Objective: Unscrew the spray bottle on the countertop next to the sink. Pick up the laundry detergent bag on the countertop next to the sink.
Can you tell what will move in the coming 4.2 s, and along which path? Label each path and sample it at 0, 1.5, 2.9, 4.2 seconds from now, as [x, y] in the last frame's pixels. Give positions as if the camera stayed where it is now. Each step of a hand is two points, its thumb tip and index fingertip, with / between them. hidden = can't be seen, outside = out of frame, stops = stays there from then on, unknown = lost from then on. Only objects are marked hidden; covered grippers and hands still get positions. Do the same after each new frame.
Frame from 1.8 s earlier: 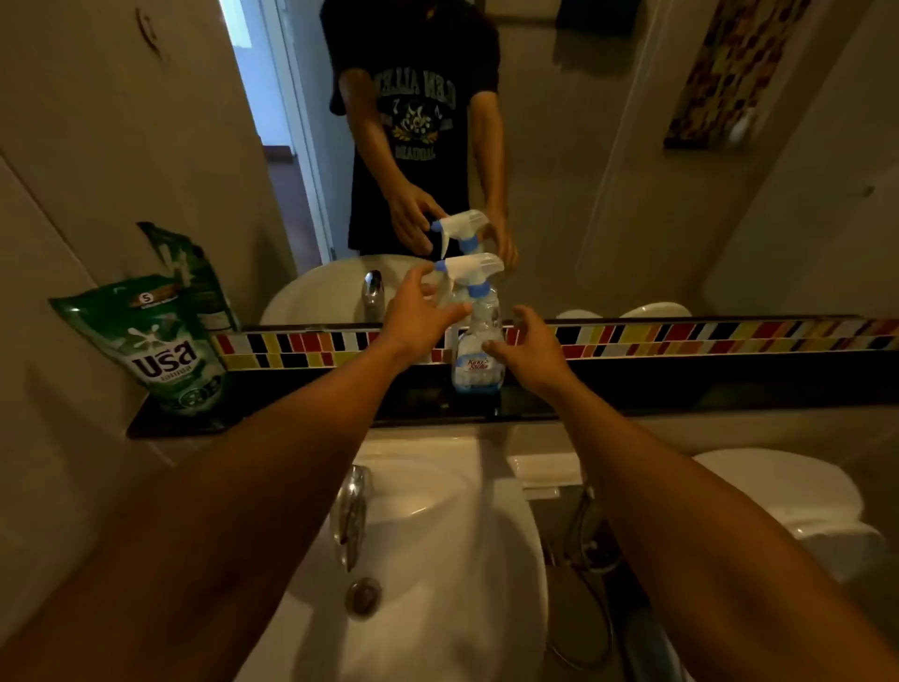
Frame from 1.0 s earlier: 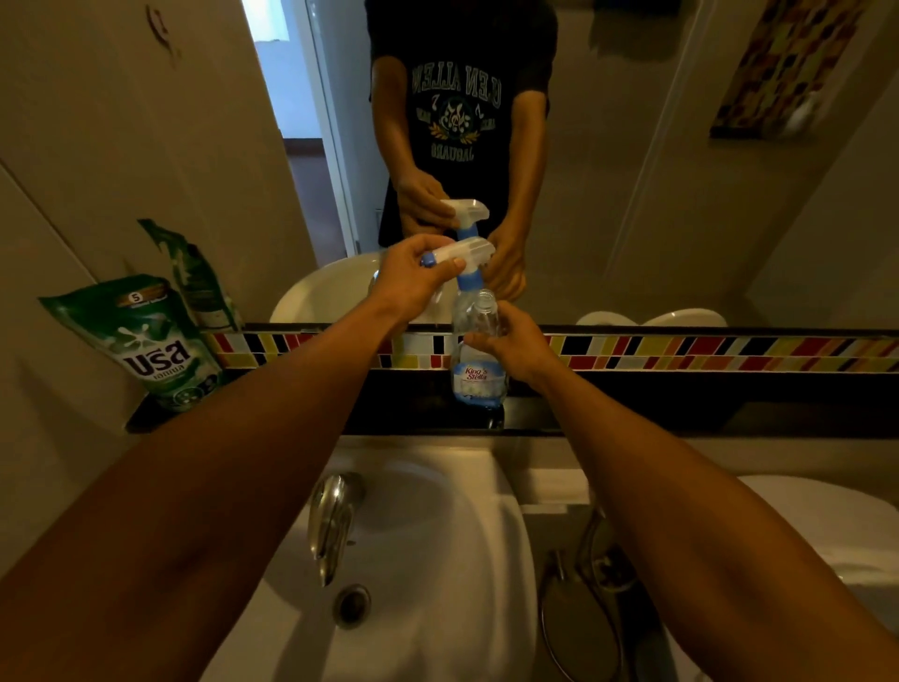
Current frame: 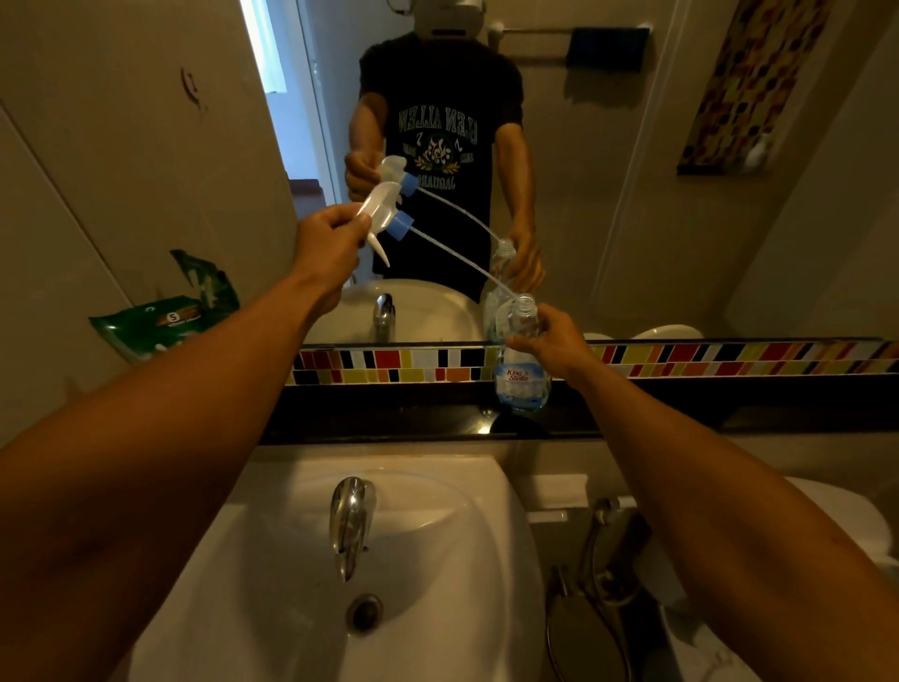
clear spray bottle with blue label: [523, 363] [434, 374] stops
white and blue spray nozzle: [382, 210] [360, 384] hidden [332, 408]
green laundry detergent bag: [152, 326] [152, 326] [152, 326] [189, 345]
left hand: [366, 215]/[370, 207] [353, 399]/[353, 397] [178, 405]/[168, 389] [175, 342]/[180, 342]
right hand: [509, 342]/[515, 319] [431, 358]/[435, 333] [285, 387]/[287, 363] [268, 348]/[263, 348]

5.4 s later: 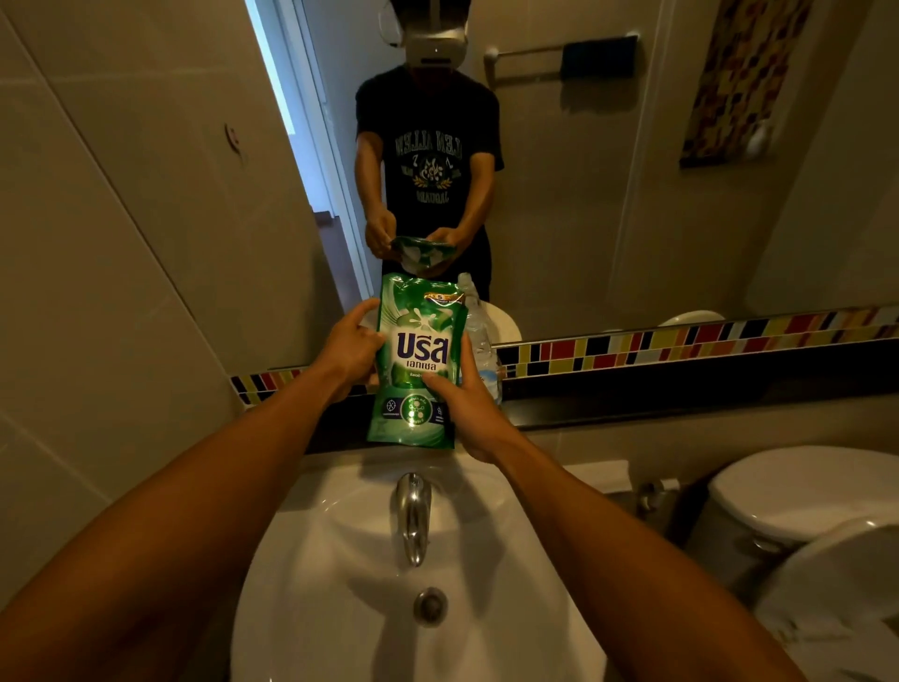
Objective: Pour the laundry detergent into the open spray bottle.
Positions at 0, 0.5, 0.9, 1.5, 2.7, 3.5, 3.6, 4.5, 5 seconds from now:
green laundry detergent bag: [419, 359] [420, 350] [419, 349] [418, 346] [412, 340] [408, 336] stops
left hand: [383, 336]/[384, 303] [386, 323]/[390, 290] [388, 320]/[393, 289] [388, 314]/[394, 284] [384, 305]/[394, 276] [380, 299]/[391, 271] [381, 299]/[392, 271] [381, 295]/[392, 266] [381, 293]/[393, 263]
right hand: [419, 378]/[455, 333] [422, 364]/[459, 330] [428, 366]/[457, 330] [427, 363]/[455, 330] [423, 357]/[450, 324] [420, 355]/[448, 323] stops

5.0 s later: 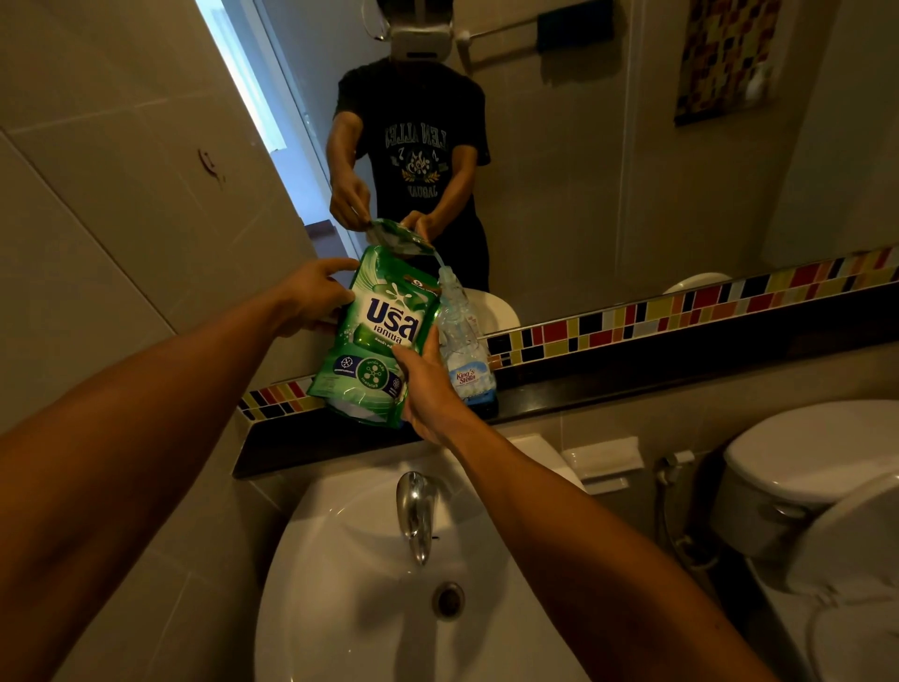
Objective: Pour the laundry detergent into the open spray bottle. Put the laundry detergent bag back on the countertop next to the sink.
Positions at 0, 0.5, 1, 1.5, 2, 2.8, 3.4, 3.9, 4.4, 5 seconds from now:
green laundry detergent bag: [379, 333] [379, 332] [378, 330] [377, 330] [376, 329] [381, 332] [412, 365] [387, 377] [272, 388] [230, 392]
left hand: [348, 299]/[359, 267] [348, 296]/[360, 266] [348, 293]/[361, 261] [347, 291]/[360, 261] [347, 291]/[361, 260] [351, 297]/[359, 265] [373, 355]/[384, 348] [358, 382]/[357, 375] [245, 399]/[247, 394] [211, 411]/[205, 401]
right hand: [390, 351]/[418, 317] [388, 349]/[417, 317] [388, 346]/[410, 316] [388, 345]/[408, 315] [385, 344]/[409, 314] [393, 351]/[411, 321] [425, 378]/[437, 356] [428, 366]/[420, 369] [321, 376]/[316, 378] [274, 381]/[273, 378]

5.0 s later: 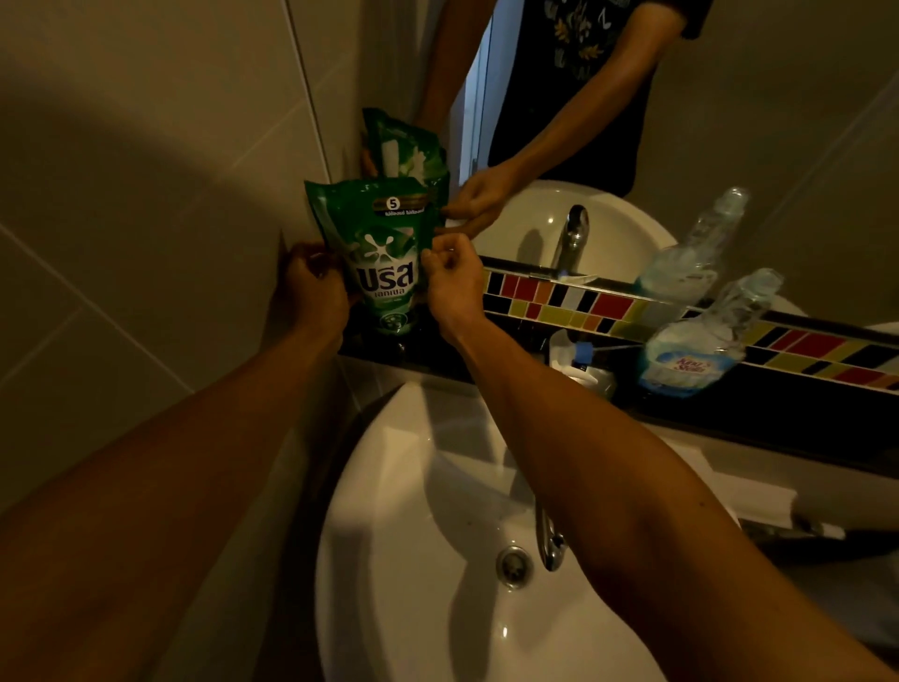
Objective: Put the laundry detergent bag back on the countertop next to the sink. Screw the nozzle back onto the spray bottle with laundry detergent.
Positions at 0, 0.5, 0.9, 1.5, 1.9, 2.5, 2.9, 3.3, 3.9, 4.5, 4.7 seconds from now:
clear spray bottle with blue label: [698, 346] [698, 346] [698, 346] [693, 345] [700, 347] [748, 401] [770, 420] [770, 426] [760, 410] stops
white and blue spray nozzle: [573, 359] [573, 359] [573, 359] [572, 351] [561, 344] [571, 205] [624, 77] [676, 75] [897, 230] [894, 255] [882, 255]
left hand: [337, 266]/[333, 249] [437, 329]/[433, 315] [563, 359]/[533, 324] [588, 365]/[556, 348] [571, 355]/[550, 344] [588, 217]/[555, 190] [643, 99]/[623, 35] [698, 113]/[667, 29] [870, 281]/outside outside/[891, 212] [879, 304]/[886, 214]
right hand: [429, 258]/[429, 253] [547, 324]/[554, 311] [702, 370]/[731, 357] [712, 332]/[732, 299] [716, 330]/[728, 298] [765, 372]/[776, 343] [773, 384]/[792, 357] [771, 388]/[801, 355] [776, 369]/[798, 323] [761, 368]/[769, 326] [762, 369]/[769, 327]

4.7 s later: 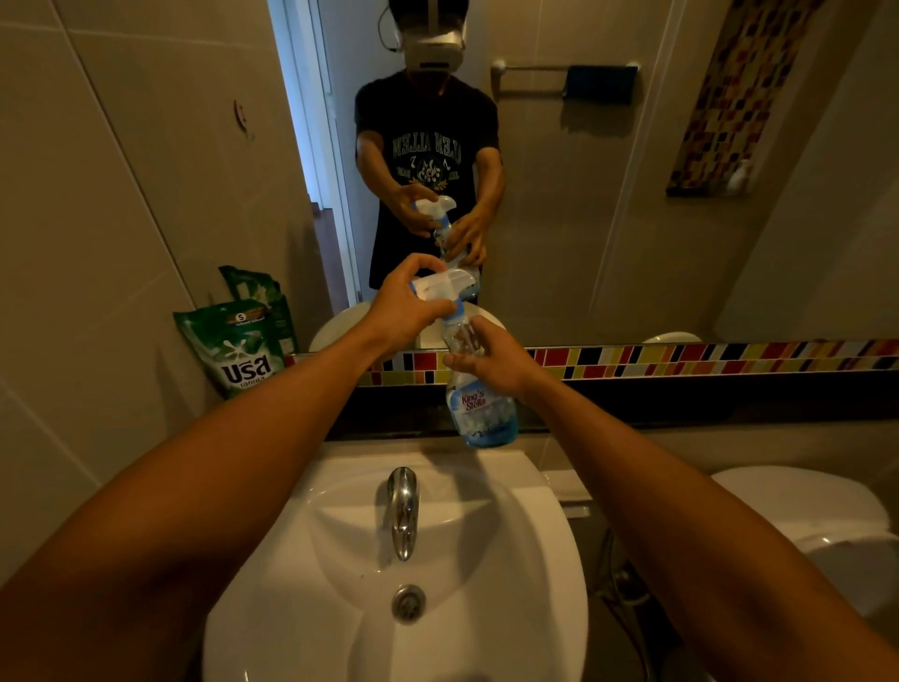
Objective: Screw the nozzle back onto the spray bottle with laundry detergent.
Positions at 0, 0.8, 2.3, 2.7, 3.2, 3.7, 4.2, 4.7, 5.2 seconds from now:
right hand: [445, 356]/[451, 336] [444, 351]/[450, 325] [442, 354]/[448, 325] [442, 353]/[446, 321] [443, 353]/[448, 324] [441, 352]/[446, 315] [442, 351]/[446, 314] [445, 353]/[444, 316] [457, 364]/[454, 337]

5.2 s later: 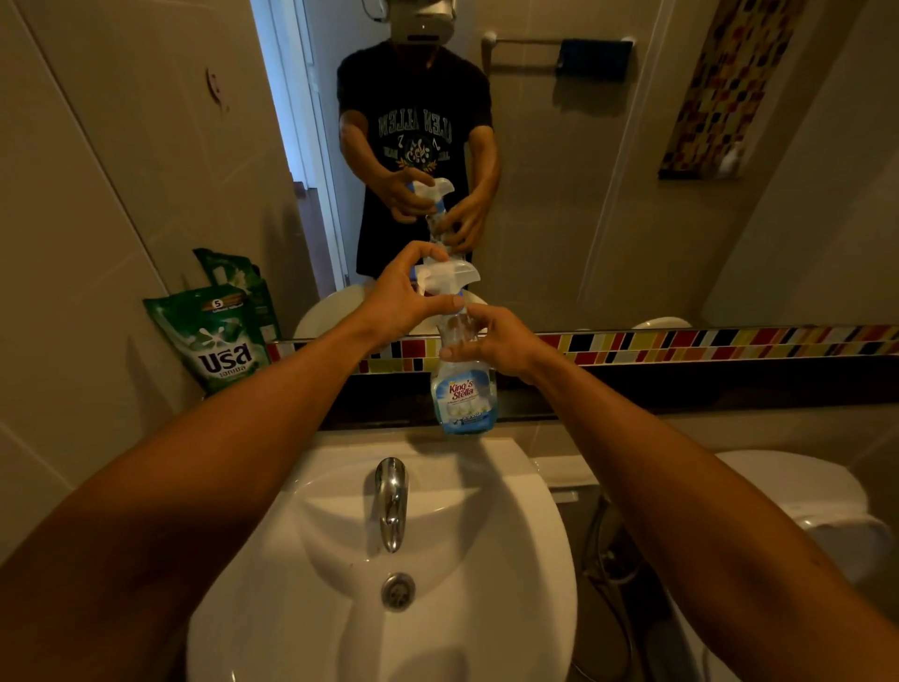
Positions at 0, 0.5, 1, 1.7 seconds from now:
clear spray bottle with blue label: [462, 378] [492, 365] [504, 359] [505, 355]
white and blue spray nozzle: [447, 278] [495, 293] [508, 293] [508, 290]
left hand: [461, 301]/[445, 256] [468, 368]/[460, 345] [488, 366]/[481, 346] [485, 372]/[476, 356]
right hand: [446, 353]/[443, 325] [482, 343]/[485, 318] [497, 335]/[498, 311] [504, 344]/[515, 318]

